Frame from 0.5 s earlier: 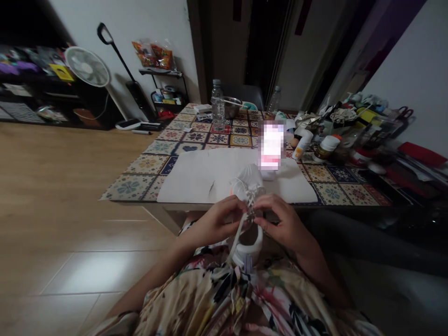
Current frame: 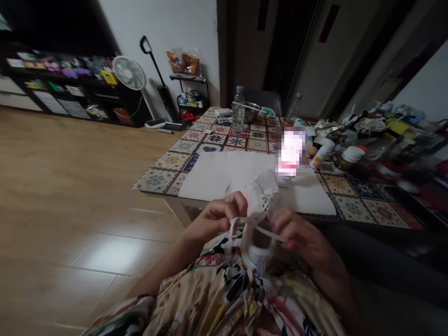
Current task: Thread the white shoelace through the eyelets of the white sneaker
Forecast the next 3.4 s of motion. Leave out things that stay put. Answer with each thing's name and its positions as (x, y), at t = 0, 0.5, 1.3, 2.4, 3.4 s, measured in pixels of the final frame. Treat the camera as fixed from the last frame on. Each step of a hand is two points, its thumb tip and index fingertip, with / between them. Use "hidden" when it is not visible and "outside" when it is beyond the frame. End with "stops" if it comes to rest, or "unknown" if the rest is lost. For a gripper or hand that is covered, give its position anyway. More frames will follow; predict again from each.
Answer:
white shoelace: (252, 222) (264, 223) (263, 227) (266, 217) (262, 211)
left hand: (232, 225)/(226, 235) (265, 237)/(268, 221) (269, 237)/(264, 239) (265, 213)/(255, 216) (246, 211)/(238, 220)
right hand: (290, 243)/(286, 250) (273, 231)/(270, 231) (272, 235)/(265, 234) (281, 238)/(270, 237) (274, 215)/(274, 218)

